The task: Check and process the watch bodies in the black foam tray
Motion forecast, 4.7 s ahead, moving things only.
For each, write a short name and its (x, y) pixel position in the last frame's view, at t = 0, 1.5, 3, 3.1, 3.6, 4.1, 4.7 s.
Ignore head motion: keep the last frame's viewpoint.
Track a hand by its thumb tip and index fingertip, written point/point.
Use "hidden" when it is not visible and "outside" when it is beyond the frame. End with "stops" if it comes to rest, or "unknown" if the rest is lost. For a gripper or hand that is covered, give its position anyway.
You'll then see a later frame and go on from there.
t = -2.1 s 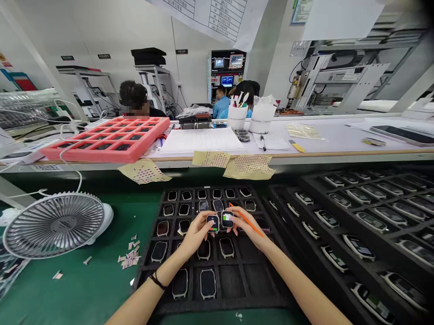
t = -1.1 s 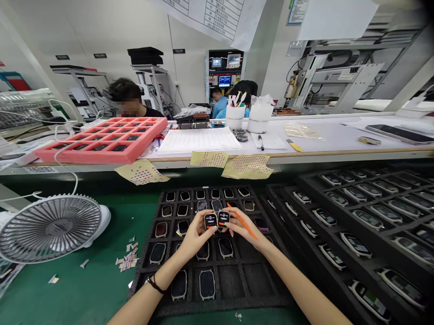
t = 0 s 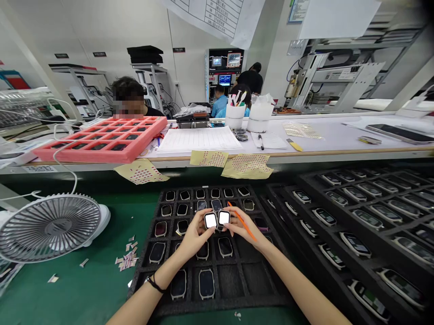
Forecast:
silver smartwatch body: (211, 220) (212, 226) (213, 231) (215, 228) (210, 227) stops
silver smartwatch body: (224, 218) (226, 219) (231, 221) (232, 221) (227, 218) (232, 219) (228, 219)
left hand: (216, 227)/(212, 212) (211, 219)/(215, 218) (214, 222)/(217, 221) (216, 225)/(218, 219) (212, 220)/(213, 218) stops
right hand: (225, 225)/(224, 211) (227, 219)/(226, 213) (229, 214)/(229, 214) (229, 214)/(230, 214) (226, 224)/(226, 212) (229, 214)/(229, 213) (224, 225)/(226, 213)

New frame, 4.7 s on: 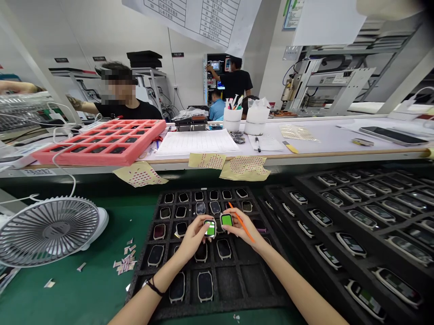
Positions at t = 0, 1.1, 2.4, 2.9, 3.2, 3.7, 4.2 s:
silver smartwatch body: (227, 220) (227, 220) hidden hidden hidden (218, 227) (217, 230)
orange stick tool: (242, 223) (244, 221) hidden hidden hidden (251, 225) (249, 229)
right hand: (222, 227)/(224, 215) (227, 217)/(226, 212) unknown

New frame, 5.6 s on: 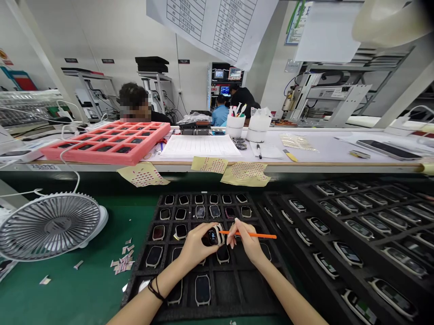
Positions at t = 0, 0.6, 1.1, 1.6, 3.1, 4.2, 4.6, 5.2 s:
silver smartwatch body: (212, 237) (223, 280) (247, 254) (246, 268) stops
silver smartwatch body: (219, 235) (235, 287) (230, 304) stops
orange stick tool: (249, 235) (289, 248) (301, 278) (145, 240) (97, 260) stops
stack of silver watch bodies: hidden hidden hidden hidden (183, 204) (193, 211) (199, 222) (202, 226)
left hand: (217, 243)/(219, 225) (233, 299)/(230, 270) (254, 270)/(255, 249) (133, 266)/(135, 279) (182, 210)/(187, 204) (190, 206)/(192, 201) (198, 216)/(202, 212) (208, 228)/(211, 225)
right hand: (237, 221)/(230, 239) (277, 228)/(265, 246) (283, 257)/(276, 275) (178, 321)/(180, 303) outside (204, 215)/(203, 204) (203, 225)/(200, 224) (204, 221)/(203, 218)

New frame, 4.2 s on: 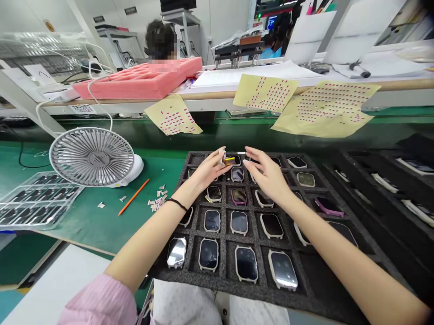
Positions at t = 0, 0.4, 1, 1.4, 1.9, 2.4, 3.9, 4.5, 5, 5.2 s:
stack of silver watch bodies: (227, 159) (235, 170) (240, 175) (237, 175) (238, 173) (231, 169) (215, 156) (232, 153) (255, 155) (260, 151)
left hand: (225, 152)/(227, 148) (234, 163)/(239, 160) (250, 176)/(251, 176) (252, 180)/(245, 175) (250, 178)/(246, 176) (233, 163)/(235, 168) (211, 164)/(220, 156) (231, 162)/(239, 154) (249, 165)/(261, 155) (256, 161)/(265, 144)
right hand: (244, 162)/(243, 149) (241, 174)/(237, 172) (244, 169)/(241, 166) (242, 169)/(235, 168) (241, 169)/(235, 168) (245, 162)/(238, 161) (255, 161)/(247, 165) (281, 147)/(269, 151) (282, 151)/(277, 151) (268, 154)/(267, 150)

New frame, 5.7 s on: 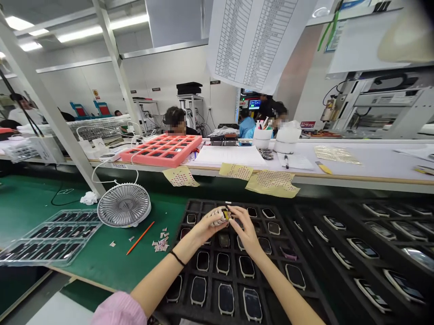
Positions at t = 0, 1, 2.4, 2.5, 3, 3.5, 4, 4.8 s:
stack of silver watch bodies: (224, 215) (215, 230) (192, 260) (192, 261) (188, 270) (187, 275) (184, 291) (197, 274)
left hand: (225, 215)/(225, 210) (217, 240)/(219, 218) (175, 275)/(175, 275) (173, 276)/(175, 277) (169, 283)/(173, 287) (169, 288)/(176, 298) (173, 302)/(167, 295) (168, 229)/(167, 230)
right hand: (231, 220)/(227, 209) (214, 229)/(214, 219) (196, 247)/(183, 250) (195, 249)/(180, 252) (192, 255)/(175, 259) (189, 260)/(177, 265) (181, 274)/(176, 266) (196, 256)/(187, 254)

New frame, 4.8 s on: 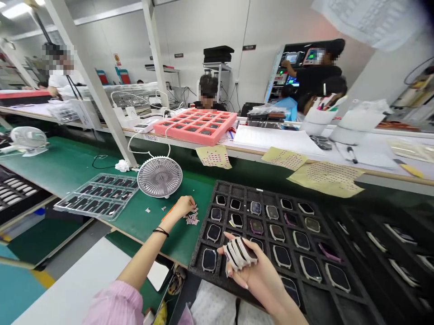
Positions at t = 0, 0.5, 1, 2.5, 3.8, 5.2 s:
stack of silver watch bodies: (239, 254) (240, 250) (243, 255) (239, 265) (241, 274) (247, 245)
left hand: (197, 205)/(196, 206) (228, 234)/(234, 225) (234, 265)/(234, 263) (201, 211)/(203, 212) (239, 279)/(235, 266) (231, 221)/(230, 217)
right hand: (240, 238)/(225, 233) (241, 235)/(226, 234) (241, 239)/(231, 247) (238, 248)/(223, 241) (237, 254)/(224, 266) (254, 235)/(245, 221)

